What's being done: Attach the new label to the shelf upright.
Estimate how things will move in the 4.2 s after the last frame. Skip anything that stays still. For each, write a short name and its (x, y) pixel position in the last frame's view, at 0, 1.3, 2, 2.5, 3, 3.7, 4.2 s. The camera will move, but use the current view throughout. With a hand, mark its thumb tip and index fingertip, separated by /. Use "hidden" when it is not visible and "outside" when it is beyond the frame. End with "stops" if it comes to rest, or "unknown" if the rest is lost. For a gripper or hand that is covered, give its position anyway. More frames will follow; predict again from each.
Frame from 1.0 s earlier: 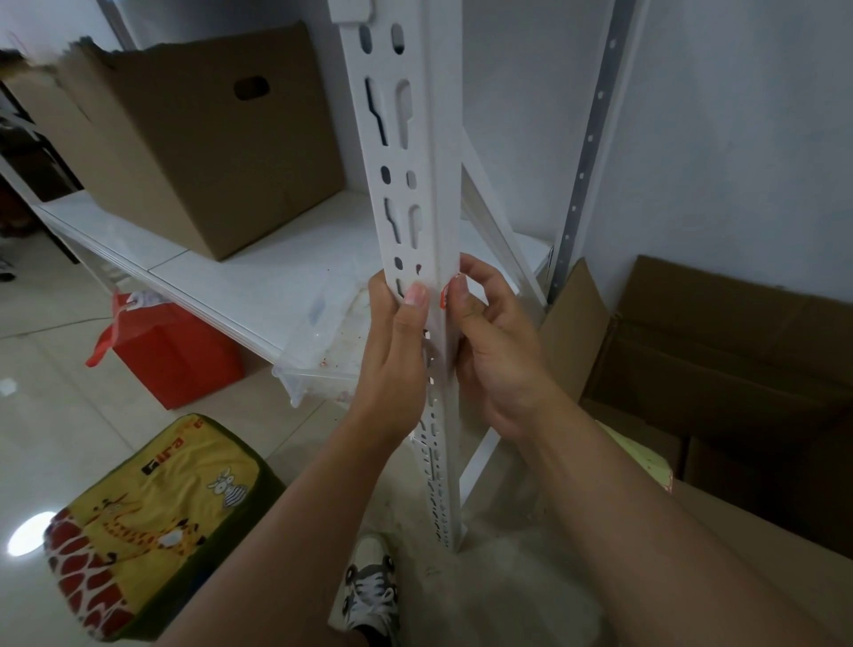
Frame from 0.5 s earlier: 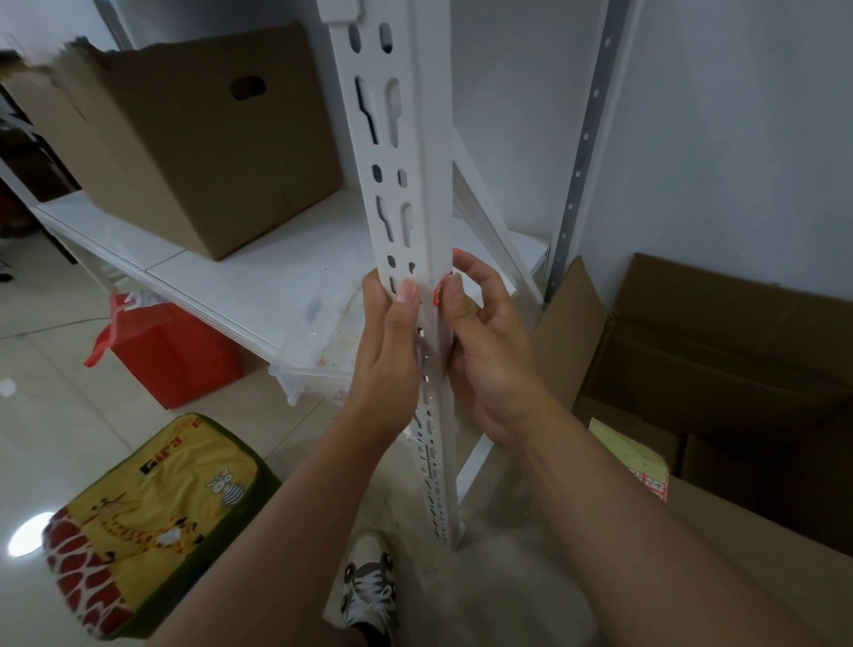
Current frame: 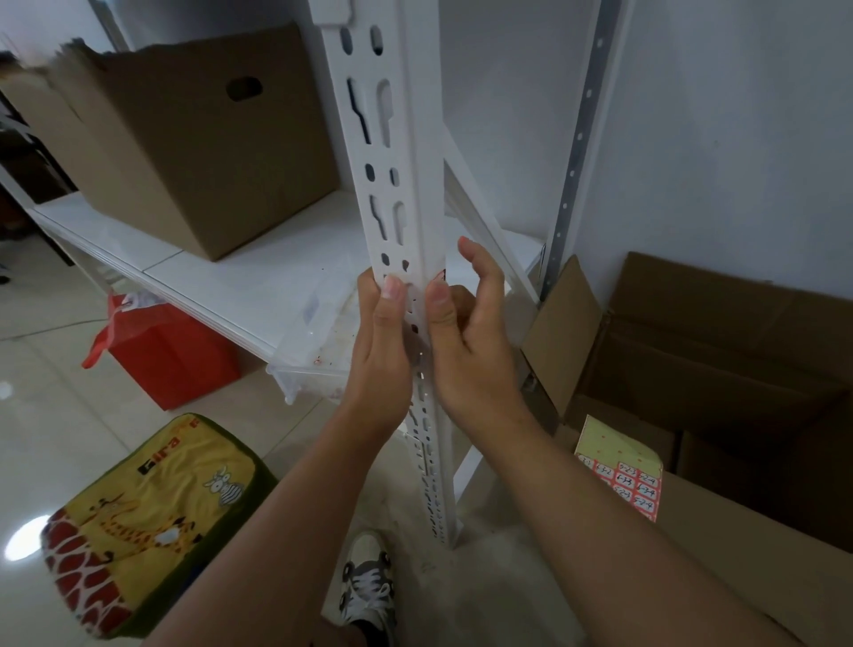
left hand: (393, 277)/(425, 278) (393, 280)/(422, 279) (463, 279)/(379, 228) (457, 272)/(346, 202) (452, 274)/(342, 203) (437, 283)/(344, 207) (441, 269)/(343, 198)
right hand: (430, 284)/(454, 238) (433, 281)/(465, 237) (462, 280)/(470, 251) (507, 297)/(500, 280) (518, 298)/(507, 290) (511, 302)/(498, 296) (509, 306)/(497, 295)

